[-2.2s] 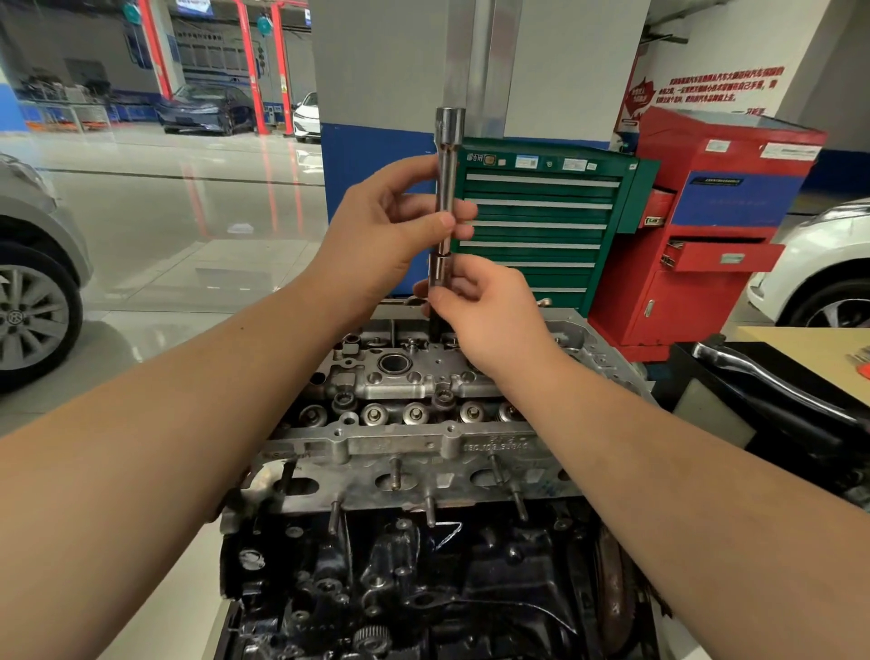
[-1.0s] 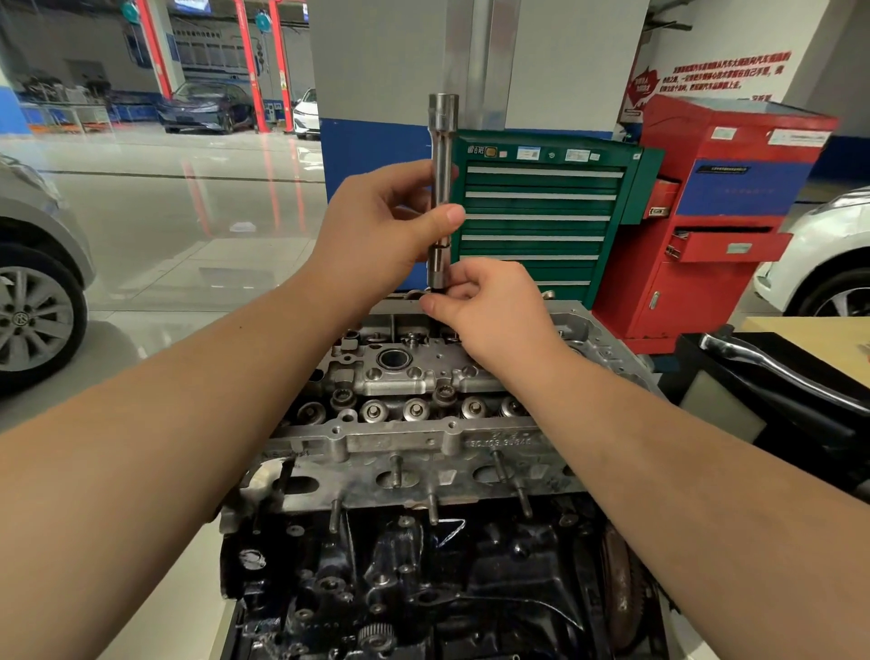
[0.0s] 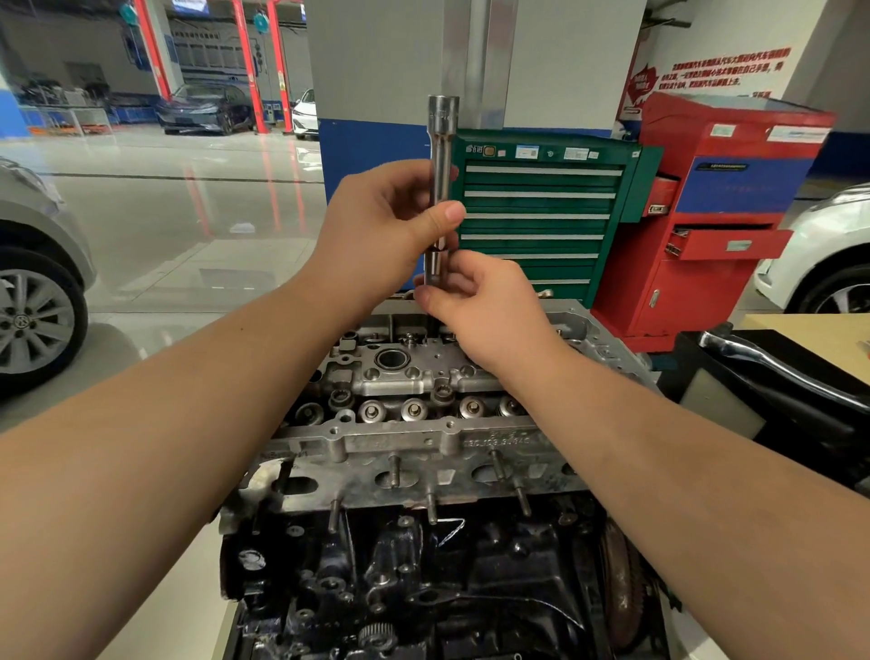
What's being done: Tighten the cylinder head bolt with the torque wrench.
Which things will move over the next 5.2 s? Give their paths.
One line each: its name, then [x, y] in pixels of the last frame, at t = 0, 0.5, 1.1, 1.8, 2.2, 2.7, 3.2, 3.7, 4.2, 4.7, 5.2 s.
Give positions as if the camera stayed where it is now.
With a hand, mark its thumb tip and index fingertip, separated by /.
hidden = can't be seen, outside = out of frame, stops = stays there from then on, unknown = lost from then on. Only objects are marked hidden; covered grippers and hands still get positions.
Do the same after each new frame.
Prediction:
chrome socket extension bar with black bit: [439, 211] [442, 224] [445, 240] [445, 223] [440, 223] [442, 258] [440, 326] [437, 321] [441, 231] [433, 223] [435, 197]
left hand: [456, 209]/[470, 175] [494, 95]/[488, 155] [476, 69]/[479, 124] [472, 121]/[469, 93] [450, 137]/[444, 138] [485, 87]/[468, 152] [466, 86]/[481, 138] [472, 82]/[455, 127] [472, 101]/[462, 126] [448, 160]/[441, 130] [471, 197]/[452, 229]
right hand: [417, 293]/[425, 288] [430, 293]/[454, 290] [408, 283]/[446, 279] [421, 287]/[419, 268] [413, 279]/[420, 277] [417, 286]/[442, 281] [414, 296]/[435, 289] [424, 292]/[435, 281] [421, 303]/[428, 276] [461, 188]/[465, 161] [408, 114]/[469, 132]

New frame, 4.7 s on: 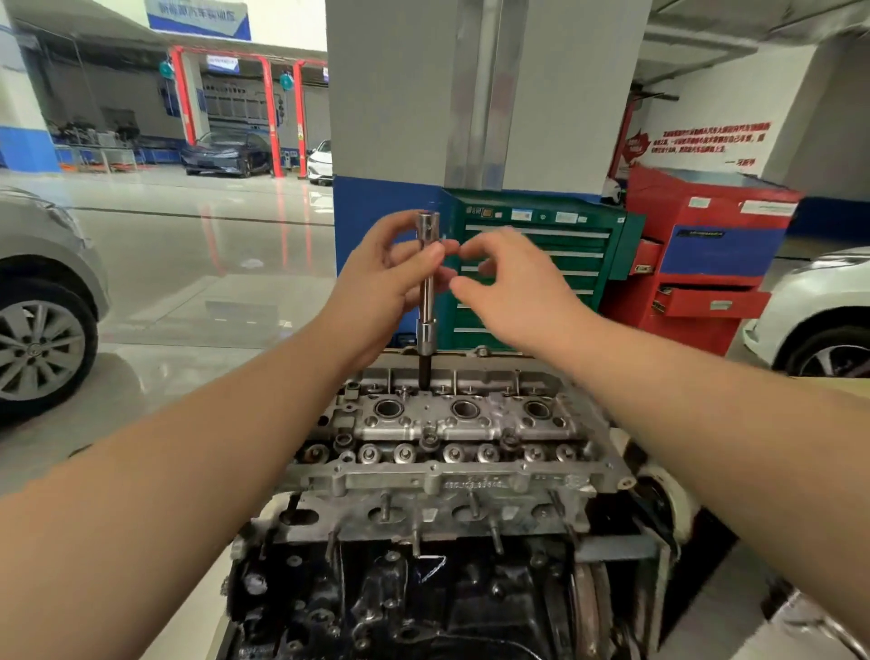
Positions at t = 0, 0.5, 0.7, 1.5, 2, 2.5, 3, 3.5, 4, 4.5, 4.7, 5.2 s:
chrome socket extension bar with black bit: [427, 299] [429, 279] [430, 272] [435, 301] [435, 304] [434, 302] [440, 305] [432, 300] [434, 292] [439, 298] [426, 300] [428, 295]
left hand: [440, 253]/[436, 230] [458, 280]/[442, 303] [450, 258]/[440, 296] [453, 277]/[445, 273] [479, 270]/[457, 288] [470, 268]/[453, 301] [474, 286]/[458, 306] [468, 288]/[432, 302] [470, 300]/[456, 310] [475, 311]/[465, 309] [463, 303]/[440, 312] [457, 310]/[441, 316]
right hand: [450, 274]/[455, 251] [410, 220]/[458, 232] [401, 234]/[422, 235] [412, 226]/[468, 236] [428, 231]/[467, 240] [428, 241]/[454, 240] [445, 235]/[416, 230] [415, 235]/[412, 213] [400, 240]/[420, 229] [400, 250]/[438, 246] [419, 248]/[411, 226] [411, 253]/[418, 227]

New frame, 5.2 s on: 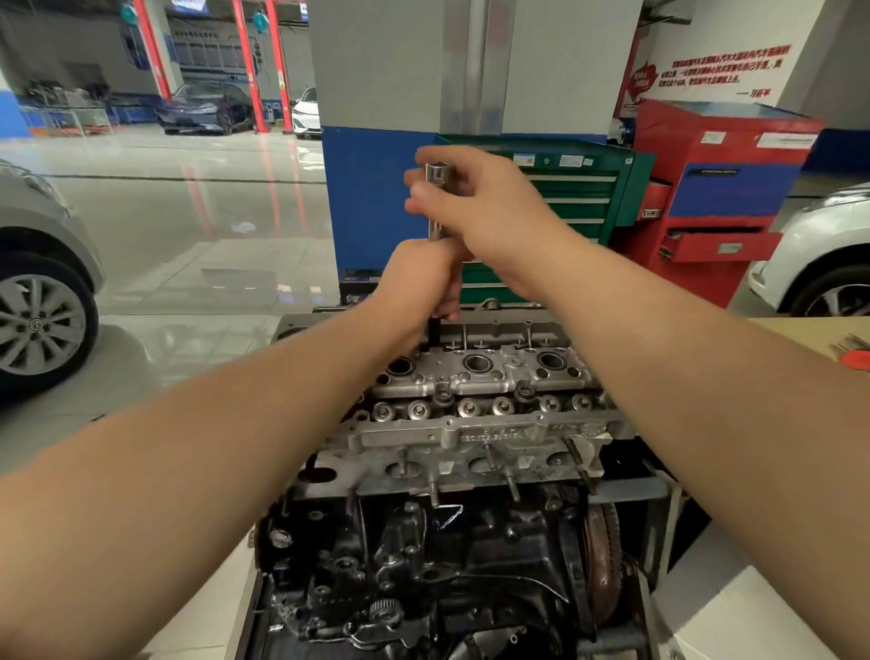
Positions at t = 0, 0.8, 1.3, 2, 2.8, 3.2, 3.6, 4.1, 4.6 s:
left hand: [467, 260]/[450, 268] [484, 257]/[461, 276] [466, 256]/[439, 270] [466, 256]/[455, 265] [461, 258]/[458, 269] [472, 251]/[455, 260] [477, 266]/[442, 253] [468, 270]/[454, 265] [447, 264]/[454, 267]
right hand: [416, 199]/[421, 171] [442, 210]/[427, 183] [429, 217]/[407, 182] [424, 214]/[431, 186] [407, 199]/[459, 196] [426, 198]/[442, 171] [429, 210]/[419, 181] [415, 187]/[415, 178] [405, 186]/[427, 181]

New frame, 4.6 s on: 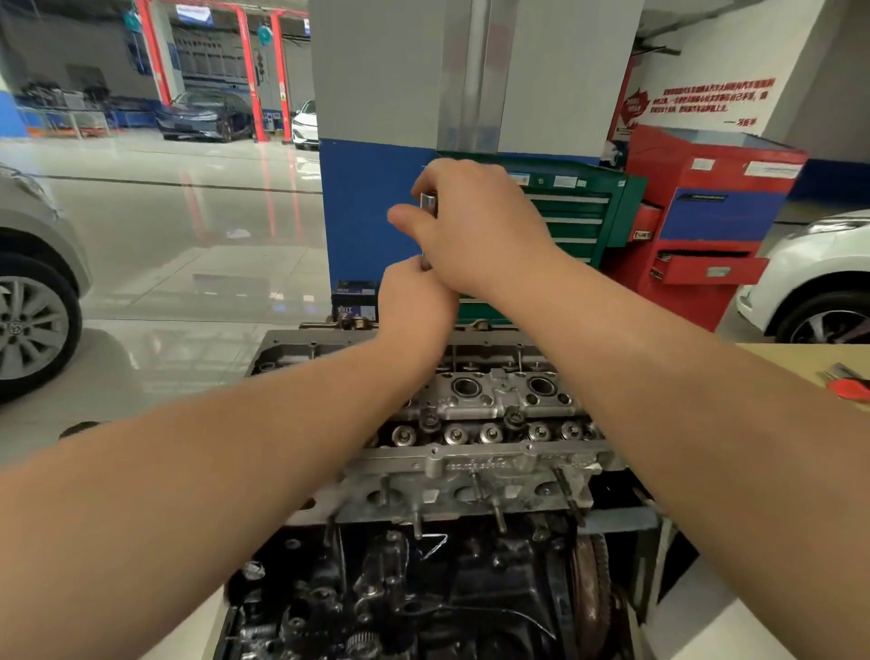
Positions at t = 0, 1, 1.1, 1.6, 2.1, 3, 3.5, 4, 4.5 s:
chrome socket extension bar with black bit: [427, 261] [425, 263] [425, 263] [429, 270] [426, 272] [421, 278] [423, 214] [340, 258] [339, 260]
left hand: [438, 284]/[444, 289] [449, 253]/[446, 278] [443, 247]/[434, 284] [442, 293]/[453, 308] [440, 323]/[434, 314] [315, 319]/[322, 330] [285, 305]/[305, 319] [288, 306]/[302, 322] [290, 299]/[301, 321]
right hand: [395, 206]/[418, 201] [428, 200]/[434, 213] [396, 198]/[429, 212] [382, 179]/[419, 218] [424, 201]/[436, 207] [380, 248]/[425, 280] [389, 185]/[408, 207] [300, 218]/[331, 258] [296, 205]/[333, 249]

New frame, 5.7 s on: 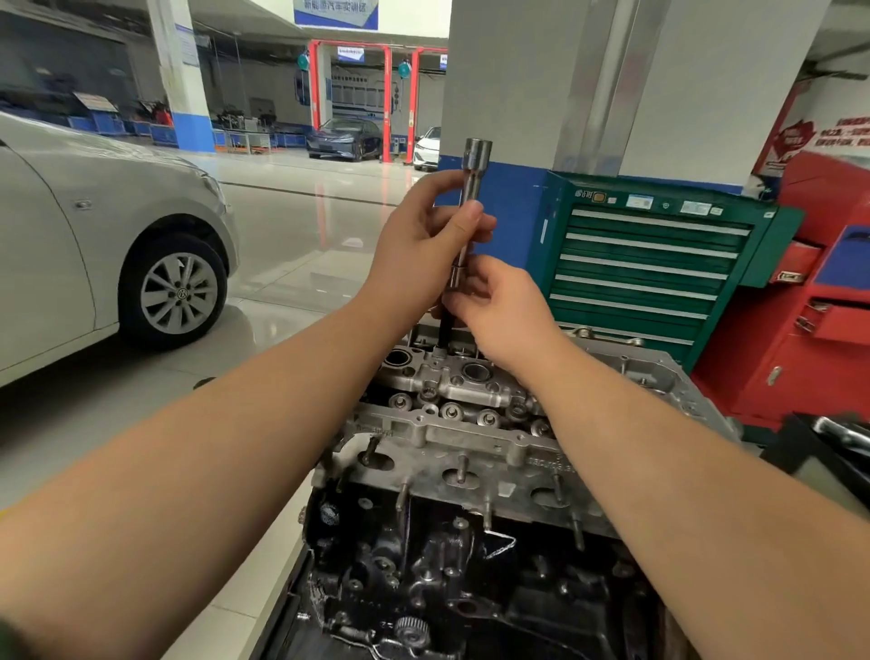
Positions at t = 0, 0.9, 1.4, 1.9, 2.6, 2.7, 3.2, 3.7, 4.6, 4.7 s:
left hand: [473, 212]/[464, 189] [472, 244]/[452, 235] [429, 314]/[411, 306] [399, 329]/[390, 326] [413, 308]/[404, 294] [432, 229]/[422, 207] [494, 144]/[479, 171] [485, 164]/[492, 177] [492, 141]/[468, 175] [482, 144]/[462, 182]
right hand: [441, 294]/[444, 281] [417, 301]/[447, 281] [422, 293]/[446, 294] [436, 282]/[439, 291] [443, 270]/[434, 282] [442, 277]/[434, 282] [439, 281]/[441, 285] [434, 283]/[441, 280] [441, 297]/[438, 293] [443, 296]/[446, 302]

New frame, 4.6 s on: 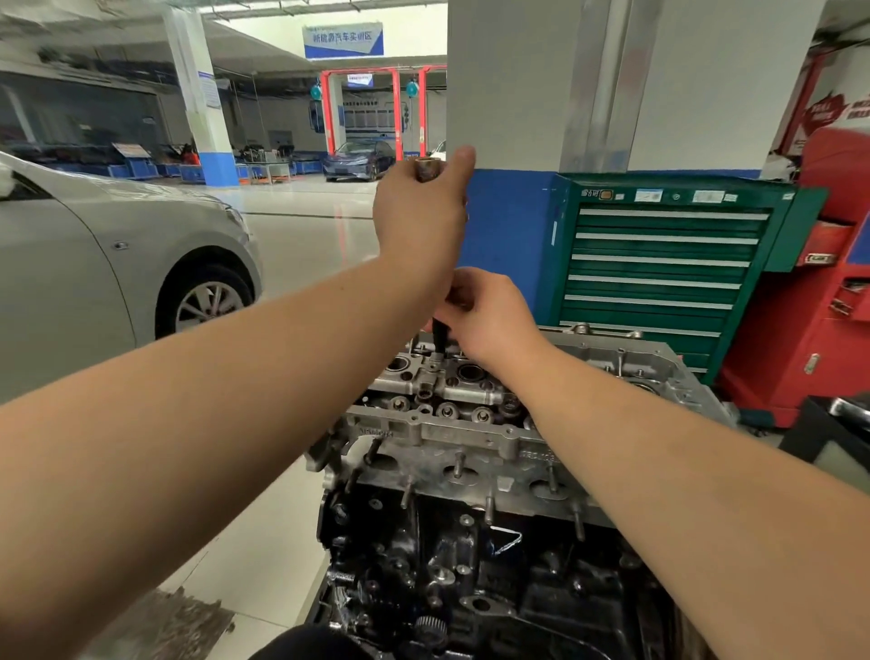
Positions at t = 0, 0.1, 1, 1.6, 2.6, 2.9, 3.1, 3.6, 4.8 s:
chrome socket extension bar with black bit: [435, 254] [436, 255] [447, 176] [445, 259] [441, 168] [449, 254] [437, 259] [446, 255] [366, 238]
left hand: [466, 155]/[447, 188] [457, 158]/[441, 195] [469, 143]/[464, 187] [452, 148]/[456, 196] [467, 139]/[456, 177] [484, 159]/[465, 194] [470, 167]/[433, 193] [477, 181]/[457, 198] [333, 296]/[339, 286]
right hand: [434, 304]/[431, 300] [436, 303]/[437, 308] [477, 305]/[470, 314] [437, 301]/[434, 303] [457, 307]/[451, 321] [434, 304]/[443, 313] [425, 308]/[427, 305] [427, 310]/[429, 311] [360, 287]/[353, 270]

